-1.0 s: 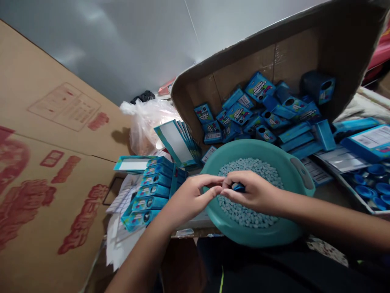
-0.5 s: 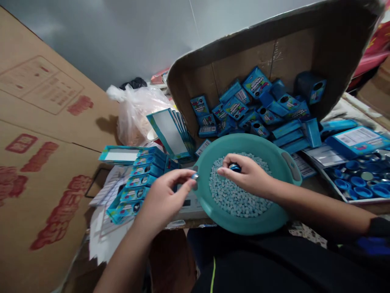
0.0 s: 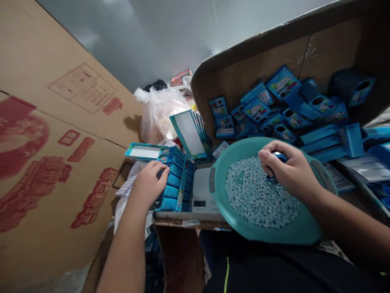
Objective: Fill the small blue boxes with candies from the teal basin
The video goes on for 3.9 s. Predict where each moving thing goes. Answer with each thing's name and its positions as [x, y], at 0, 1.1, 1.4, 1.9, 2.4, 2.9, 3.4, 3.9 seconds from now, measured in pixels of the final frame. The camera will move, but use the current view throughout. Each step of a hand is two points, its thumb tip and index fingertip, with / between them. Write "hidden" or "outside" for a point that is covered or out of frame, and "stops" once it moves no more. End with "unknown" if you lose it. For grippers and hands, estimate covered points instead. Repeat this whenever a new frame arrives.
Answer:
handful of blue round caps: [276, 164] [260, 166] [260, 164] [267, 164] [266, 164] [255, 172] [261, 172] [262, 170]
blue round cap: hidden hidden [260, 174] [168, 198] [163, 188] [160, 190] [160, 190] hidden
blue round cap: hidden hidden hidden hidden hidden hidden [204, 183] [164, 200]
left hand: [169, 168]/[170, 171] [260, 181]/[263, 176] [256, 183]/[261, 175] [182, 187]/[184, 185] [175, 185]/[172, 180] [225, 183]/[222, 177] [205, 189]/[204, 190] [174, 190]/[166, 190]
right hand: [258, 150]/[266, 160] [250, 144]/[258, 156] [251, 143]/[257, 157] [257, 145]/[265, 153] [259, 145]/[265, 153] [241, 150]/[250, 161] [248, 151]/[258, 160] [248, 150]/[261, 161]

